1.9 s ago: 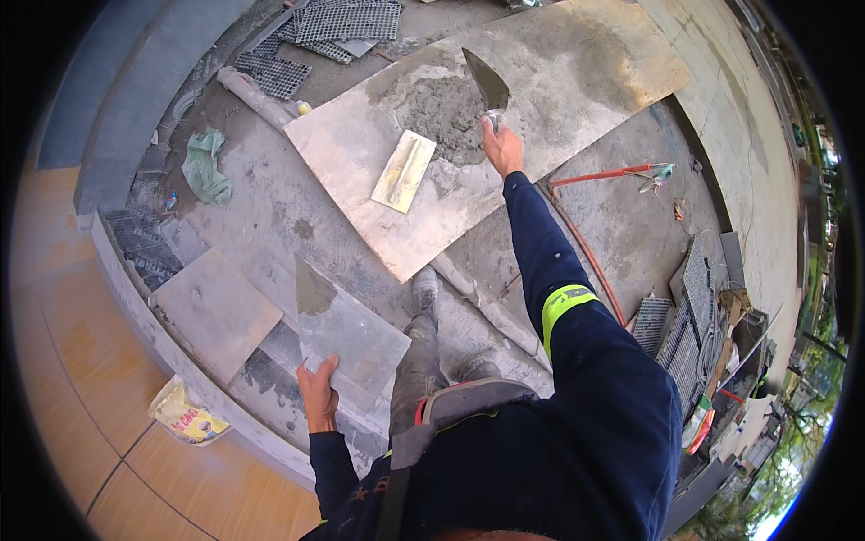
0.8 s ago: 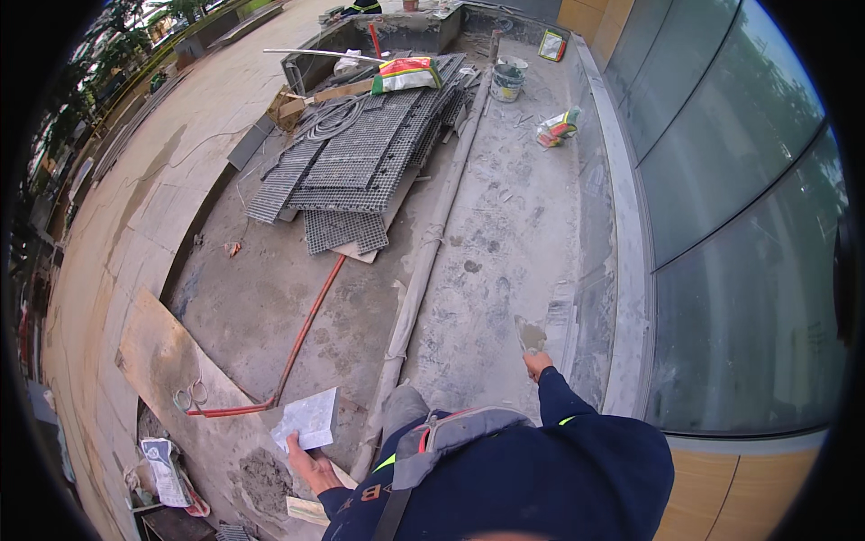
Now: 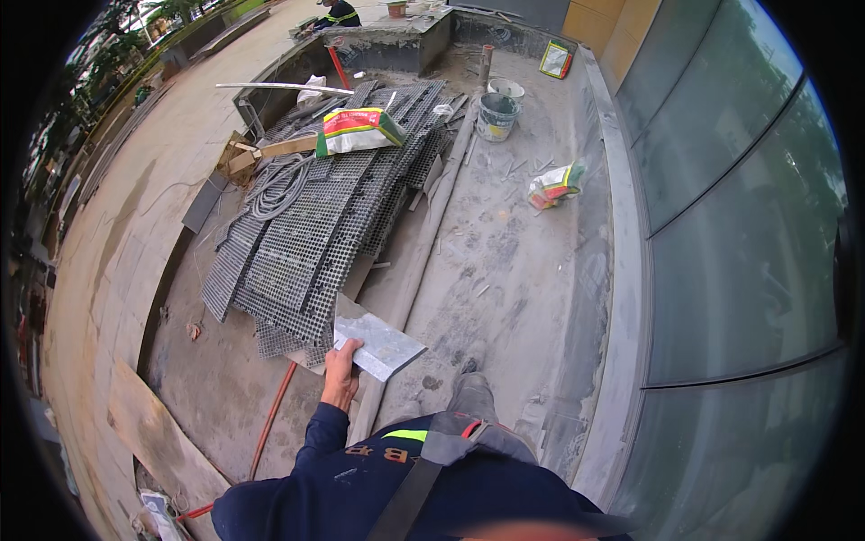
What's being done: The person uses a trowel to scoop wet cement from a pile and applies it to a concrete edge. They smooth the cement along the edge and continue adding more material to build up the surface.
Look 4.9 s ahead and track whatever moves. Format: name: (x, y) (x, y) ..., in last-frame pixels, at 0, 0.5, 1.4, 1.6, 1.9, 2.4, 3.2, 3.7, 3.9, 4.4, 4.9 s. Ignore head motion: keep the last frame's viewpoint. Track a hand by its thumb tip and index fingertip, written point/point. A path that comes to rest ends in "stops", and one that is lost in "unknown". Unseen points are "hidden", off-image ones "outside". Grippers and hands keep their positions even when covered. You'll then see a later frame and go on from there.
pointed steel trowel: (529, 374) (580, 273) (548, 102) (541, 80) (532, 55) (504, 69) (455, 26) (424, 31) (422, 32) (427, 25) (419, 24)
angle-cut grey tile piece: (374, 339) (448, 188) (449, 87) (433, 95) (380, 106) (389, 100) stops
left hand: (360, 341)/(362, 336) (450, 161)/(449, 162) (448, 61)/(449, 65) (435, 66)/(435, 71) (401, 75)/(395, 82) (442, 87)/(442, 94) (417, 62)/(417, 67) (408, 50)/(409, 56) (401, 32)/(400, 37) (382, 44)/(382, 48) (362, 44)/(362, 47)
right hand: (514, 437)/(512, 442) (573, 278)/(575, 284) (550, 136)/(554, 139) (547, 115)/(550, 118) (534, 62)/(537, 64) (506, 69)/(510, 73) (460, 27)/(464, 29) (428, 31)/(431, 34) (425, 34)/(429, 36) (430, 25)/(433, 28) (416, 23)/(419, 28)

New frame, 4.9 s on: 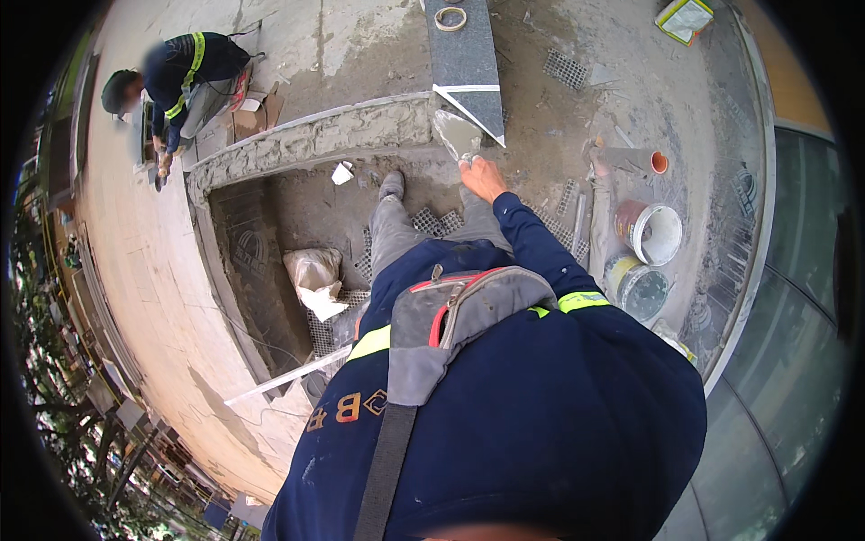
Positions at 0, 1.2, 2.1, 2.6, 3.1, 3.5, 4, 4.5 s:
pointed steel trowel: (458, 137) (449, 143) (459, 160) (475, 154) (456, 149) (438, 135) (459, 181) (479, 155)
left hand: (369, 304)/(369, 299) (273, 227)/(281, 228) (273, 217)/(280, 216) (267, 229)/(273, 229) (274, 223)/(280, 223) (272, 226)/(279, 226) (269, 225)/(275, 225) (266, 221)/(273, 220)
right hand: (462, 163)/(474, 166) (455, 154)/(453, 161) (463, 192)/(475, 197) (480, 181)/(493, 186) (458, 166)/(470, 176) (444, 147)/(445, 167) (461, 212)/(476, 213) (482, 188)/(496, 188)

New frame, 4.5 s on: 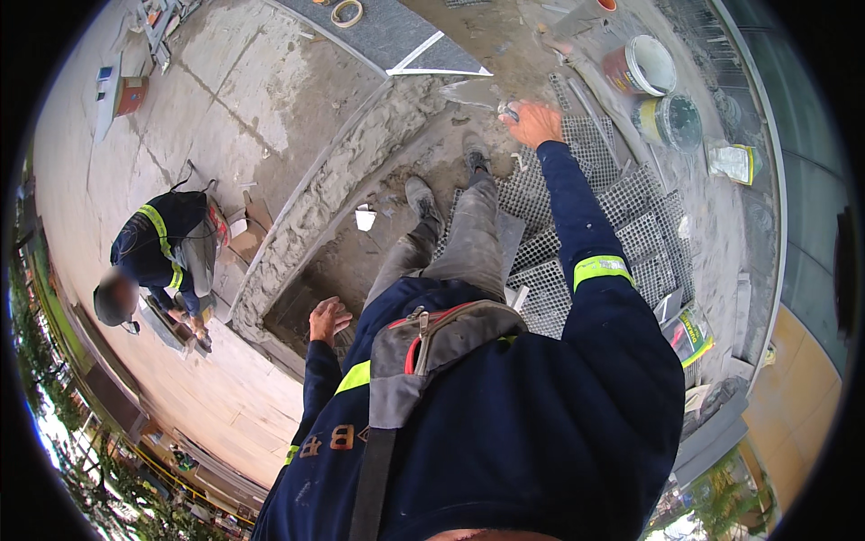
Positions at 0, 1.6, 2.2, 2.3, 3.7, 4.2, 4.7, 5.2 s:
pointed steel trowel: (477, 95) (434, 127) (385, 164) (379, 170) (324, 276) (349, 422) (360, 431) (354, 438)
left hand: (333, 303)/(338, 297) (353, 301)/(356, 295) (390, 325)/(395, 320) (390, 324)/(394, 319) (527, 242)/(525, 243) (484, 317)/(483, 311) (487, 320)/(487, 313) (449, 374)/(463, 372)
right hand: (505, 119)/(516, 112) (451, 135)/(458, 154) (409, 173)/(426, 182) (403, 174)/(420, 184) (334, 236)/(330, 219) (355, 401)/(350, 396) (366, 418)/(361, 415) (367, 423)/(363, 421)

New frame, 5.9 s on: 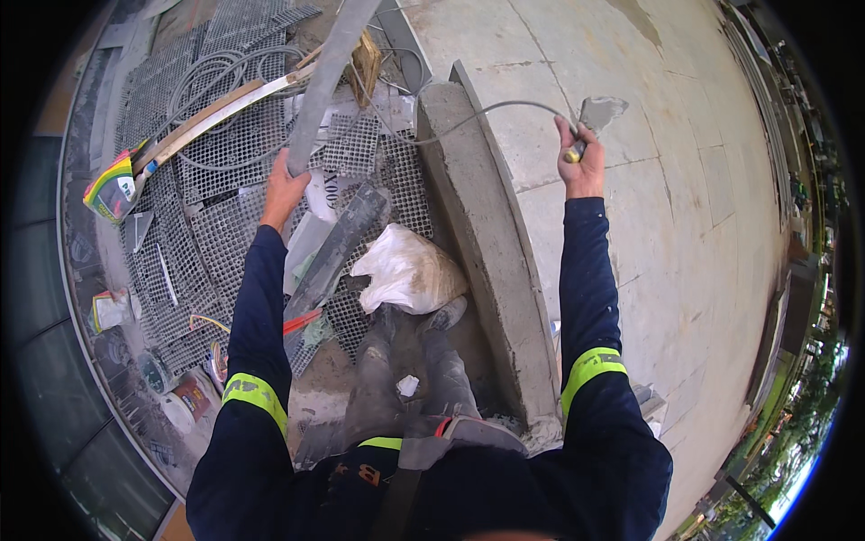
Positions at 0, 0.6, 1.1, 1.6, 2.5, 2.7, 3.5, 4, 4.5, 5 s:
pointed steel trowel: (597, 116) (525, 217) (409, 304) (415, 301) (411, 306) (397, 311) (285, 395) (245, 424) (207, 429) (187, 420)
long metal straightedge: (324, 81) (205, 166) (168, 234) (176, 426) (175, 260) (187, 249) stops
orange and black tape measure: (348, 537) (348, 537) (348, 537) (348, 537) (348, 537) (348, 537) (348, 537) (348, 537) (349, 530) outside
thin grey cable: (497, 105) (420, 22) (420, 22) (420, 22) (420, 22) (420, 22) hidden hidden hidden hidden
left hand: (306, 175)/(294, 150) (179, 205)/(162, 201) (49, 292)/(43, 290) unknown
right hand: (580, 129)/(575, 124) (506, 270)/(516, 267) (438, 352)/(443, 340) (443, 339)/(446, 327) (441, 337)/(445, 326) (433, 334)/(435, 326) (329, 380)/(338, 363) (250, 423)/(252, 417) (207, 431)/(205, 428) (193, 427)/(190, 412)

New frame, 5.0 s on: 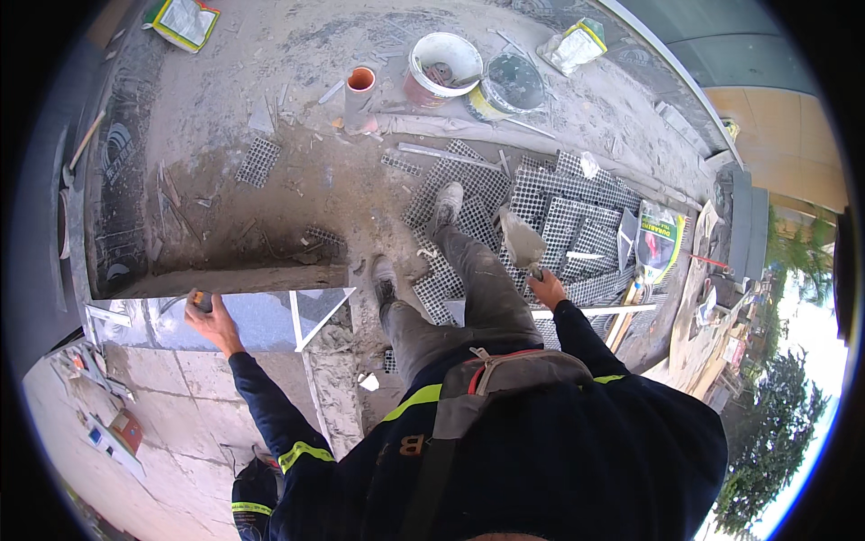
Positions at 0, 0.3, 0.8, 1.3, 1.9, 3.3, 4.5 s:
pointed steel trowel: (523, 242) (532, 217) (579, 200) (581, 193) (672, 165) (741, 191) (748, 206)
orange and black tape measure: (201, 302) (391, 245) (544, 74) hidden hidden (738, 180) (746, 196)
left hand: (213, 296)/(193, 292) (391, 223)/(388, 227) (536, 80)/(541, 78) (539, 36)/(530, 39) (653, 93)/(647, 93) (731, 166)/(726, 167) (745, 196)/(742, 199)
right hand: (525, 274)/(534, 276) (528, 238)/(528, 249) (568, 212)/(561, 220) (574, 179)/(561, 186) (668, 160)/(663, 160) (739, 181)/(736, 183) (748, 200)/(746, 199)

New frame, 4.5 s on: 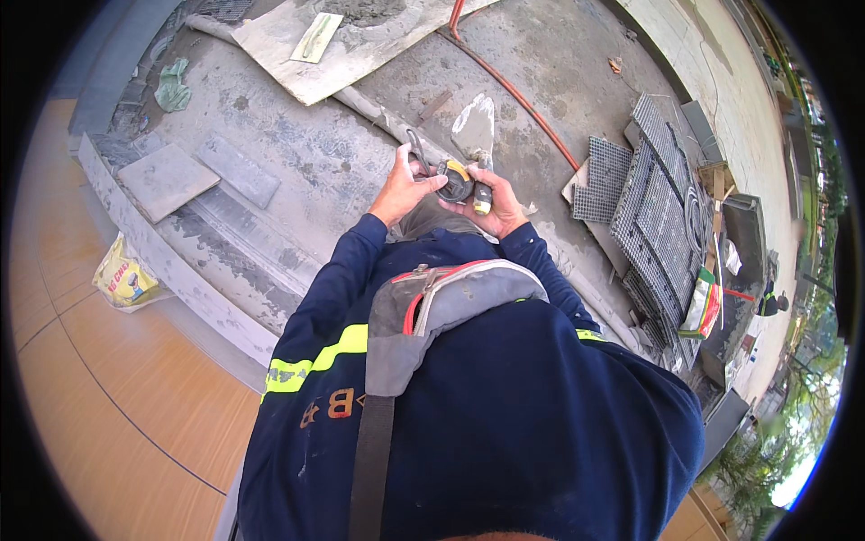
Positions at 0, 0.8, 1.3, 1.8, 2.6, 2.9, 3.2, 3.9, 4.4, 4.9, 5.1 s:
pointed steel trowel: (474, 134) (480, 78) (465, 85) (436, 103) (420, 66) (414, 56) (428, 72) outside outside outside outside
orange and black tape measure: (454, 181) (438, 106) (402, 107) (365, 123) (353, 94) (348, 86) (365, 60) (400, 15) (400, 15) hidden hidden
left hand: (445, 178)/(418, 144) (391, 115)/(395, 115) (383, 105)/(391, 107) (357, 112)/(361, 118) (341, 91)/(349, 96) (340, 81)/(349, 84) (353, 78)/(357, 67) (344, 15)/(346, 16) (312, 12)/(312, 16) (315, 42)/(305, 41) (318, 43)/(309, 43)
right hand: (473, 169)/(457, 164) (451, 101)/(454, 103) (411, 92)/(419, 102) (380, 101)/(388, 114) (369, 81)/(367, 92) (362, 74)/(364, 91) (375, 81)/(385, 97) outside outside outside (388, 1)/(396, 1)

